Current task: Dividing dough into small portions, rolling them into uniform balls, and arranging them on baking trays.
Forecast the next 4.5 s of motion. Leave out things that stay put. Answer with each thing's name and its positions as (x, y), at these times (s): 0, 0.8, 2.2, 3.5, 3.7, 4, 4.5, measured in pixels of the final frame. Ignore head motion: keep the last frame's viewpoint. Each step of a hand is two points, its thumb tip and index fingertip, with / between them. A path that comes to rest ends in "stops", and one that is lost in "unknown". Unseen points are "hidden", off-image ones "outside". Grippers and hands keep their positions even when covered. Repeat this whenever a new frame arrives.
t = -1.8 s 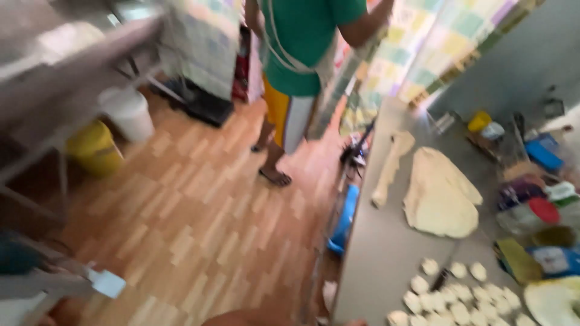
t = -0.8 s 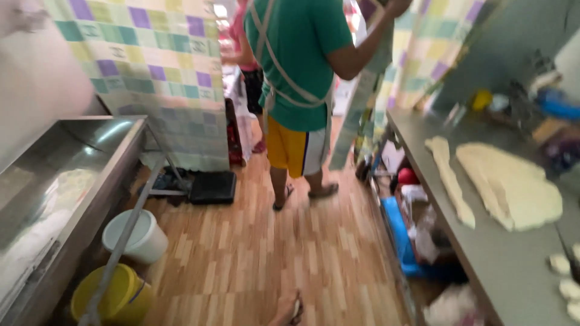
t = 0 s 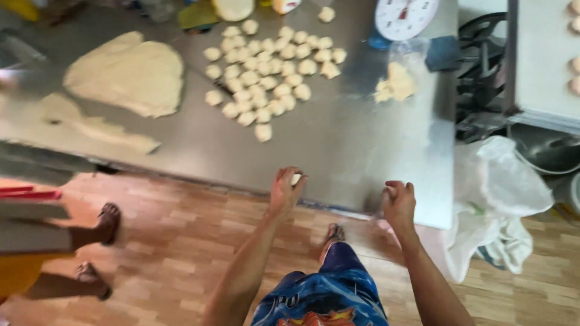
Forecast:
small dough ball: (295, 179) (314, 158) (324, 166) (347, 143) (345, 165) (349, 156) (343, 155)
small dough ball: (391, 192) (394, 179) (397, 174) (393, 151) (394, 178) (388, 164) (402, 157)
left hand: (306, 178)/(301, 173) (322, 156)/(317, 149) (332, 164)/(328, 159) (355, 140)/(351, 133) (352, 165)/(348, 156) (355, 155)/(352, 151) (345, 170)/(329, 148)
right hand: (385, 191)/(388, 184) (380, 178)/(382, 167) (387, 175)/(387, 166) (384, 149)/(389, 147) (384, 176)/(387, 176) (376, 162)/(381, 160) (406, 178)/(425, 159)

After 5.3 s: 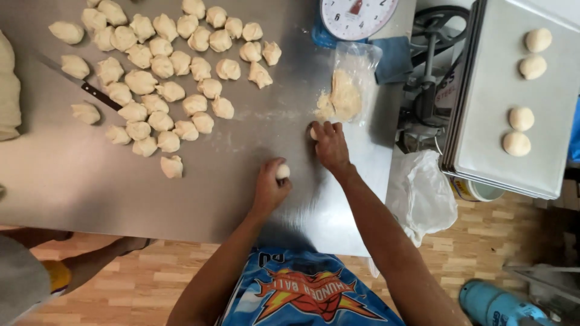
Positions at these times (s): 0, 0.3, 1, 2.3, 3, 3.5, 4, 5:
small dough ball: (282, 171) (294, 150) (308, 122) (298, 161) (325, 167) (496, 136) (491, 130) (502, 136)
small dough ball: (316, 132) (315, 125) (352, 162) (349, 174) (378, 207) (569, 162) (556, 156) (557, 157)
left hand: (286, 181)/(283, 160) (297, 156)/(296, 137) (315, 123)/(322, 114) (331, 142)/(325, 125) (328, 172)/(322, 161) (502, 136)/(504, 123) (503, 128)/(503, 119) (513, 162)/(513, 133)
right hand: (323, 141)/(314, 124) (323, 133)/(317, 115) (348, 170)/(357, 153) (338, 165)/(343, 154) (376, 214)/(382, 205) (564, 163)/(572, 153) (555, 157)/(557, 148) (558, 167)/(553, 147)

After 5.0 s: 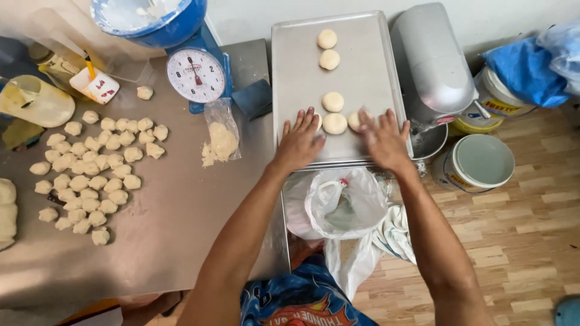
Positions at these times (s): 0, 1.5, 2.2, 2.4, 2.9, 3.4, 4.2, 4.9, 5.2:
small dough ball: (132, 182) (167, 228) (180, 225) (187, 220) (181, 217) (178, 217) (196, 241) (177, 216) (188, 242)
small dough ball: (155, 150) (248, 220) (239, 209) (214, 215) (230, 203) (232, 203) (242, 236) (249, 205) (251, 235)
left hand: (324, 141)/(318, 117) (170, 222)/(165, 216) (184, 220)/(179, 216) (194, 214)/(191, 213) (187, 213)/(181, 212) (183, 212)/(179, 206) (205, 237)/(200, 223) (183, 213)/(178, 211) (194, 241)/(190, 236)
right hand: (365, 129)/(361, 114) (238, 223)/(239, 209) (226, 210)/(229, 203) (200, 216)/(204, 214) (213, 200)/(221, 195) (217, 199)/(222, 194) (233, 235)/(228, 230) (239, 200)/(242, 197) (241, 232)/(243, 232)

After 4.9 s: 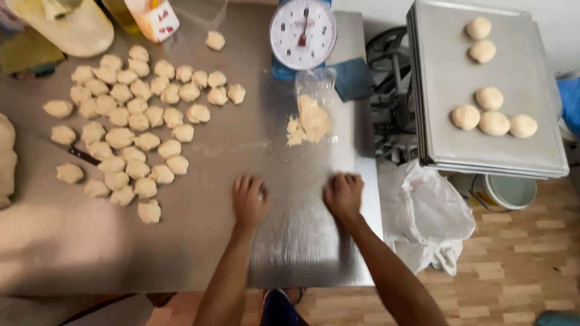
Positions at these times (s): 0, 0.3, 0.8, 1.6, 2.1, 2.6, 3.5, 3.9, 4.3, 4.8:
small dough ball: (257, 194) (267, 227) (271, 202) (272, 192) (273, 179) (274, 166) (318, 170) (454, 84) (440, 91) (473, 87)
small dough ball: (340, 193) (335, 227) (325, 204) (293, 136) (310, 173) (319, 165) (353, 201) (524, 90) (486, 101) (516, 96)
left hand: (264, 192)/(262, 188) (274, 226)/(272, 220) (277, 214)/(257, 188) (281, 197)/(274, 184) (279, 186)/(276, 169) (294, 150)/(287, 133) (325, 173)/(317, 164) (467, 80)/(460, 72) (457, 87)/(449, 77) (507, 105)/(489, 86)
right hand: (327, 186)/(334, 183) (324, 223)/(325, 223) (321, 221)/(347, 194) (298, 147)/(292, 129) (304, 183)/(317, 167) (309, 152)/(313, 143) (356, 211)/(357, 193) (534, 89)/(540, 76) (502, 98)/(500, 91) (529, 103)/(522, 86)

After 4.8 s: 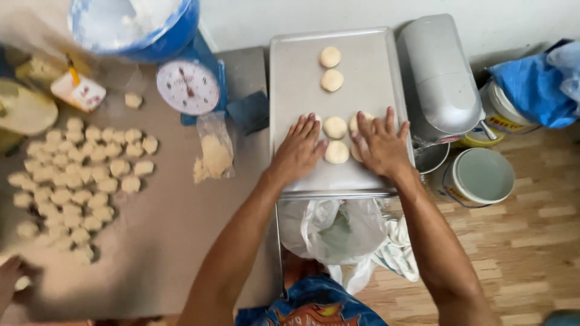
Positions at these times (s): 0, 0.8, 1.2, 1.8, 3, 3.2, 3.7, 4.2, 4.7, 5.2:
small dough ball: (130, 184) (131, 184) (132, 238) (172, 245) (189, 249) (167, 252) (175, 258) (177, 255) (180, 256) (182, 254)
small dough ball: (143, 168) (140, 168) (208, 229) (214, 249) (219, 255) (254, 246) (250, 253) (239, 257) (247, 253) (232, 246)
left hand: (326, 143)/(319, 123) (142, 193)/(124, 176) (137, 238)/(131, 235) (181, 236)/(179, 233) (195, 248)/(194, 243) (175, 248)/(170, 241) (183, 256)/(176, 246) (183, 250)/(180, 244) (188, 255)/(182, 249) (190, 252)/(185, 247)
right hand: (354, 136)/(359, 116) (147, 183)/(132, 165) (198, 236)/(200, 216) (201, 253)/(200, 243) (213, 253)/(209, 251) (243, 241)/(247, 232) (242, 246)/(246, 248) (231, 254)/(235, 257) (244, 250)/(245, 250) (237, 240)/(237, 239)

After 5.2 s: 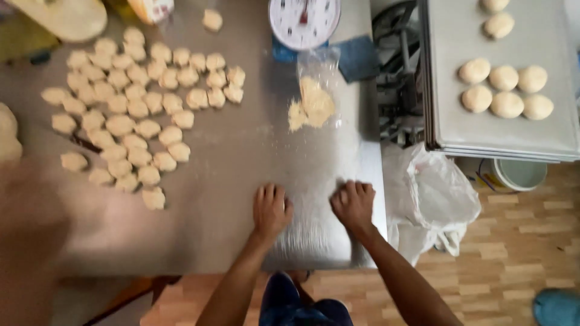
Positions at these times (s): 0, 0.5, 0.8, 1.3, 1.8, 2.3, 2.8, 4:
small dough ball: (278, 205) (282, 201) (284, 220) (278, 162) (282, 124) (278, 182) (273, 179) (454, 55)
small dough ball: (346, 198) (347, 198) (345, 212) (318, 117) (334, 137) (340, 192) (340, 175) outside
left hand: (288, 203)/(283, 197) (302, 182)/(290, 167) (292, 228)/(280, 214) (276, 155)/(284, 155) (285, 130)/(283, 115) (284, 189)/(281, 172) (298, 155)/(288, 139) (452, 48)/(451, 33)
right hand: (339, 193)/(343, 192) (349, 168)/(346, 156) (334, 219)/(344, 204) (312, 125)/(321, 114) (331, 138)/(345, 130) (331, 198)/(339, 183) (326, 167)/(330, 155) outside

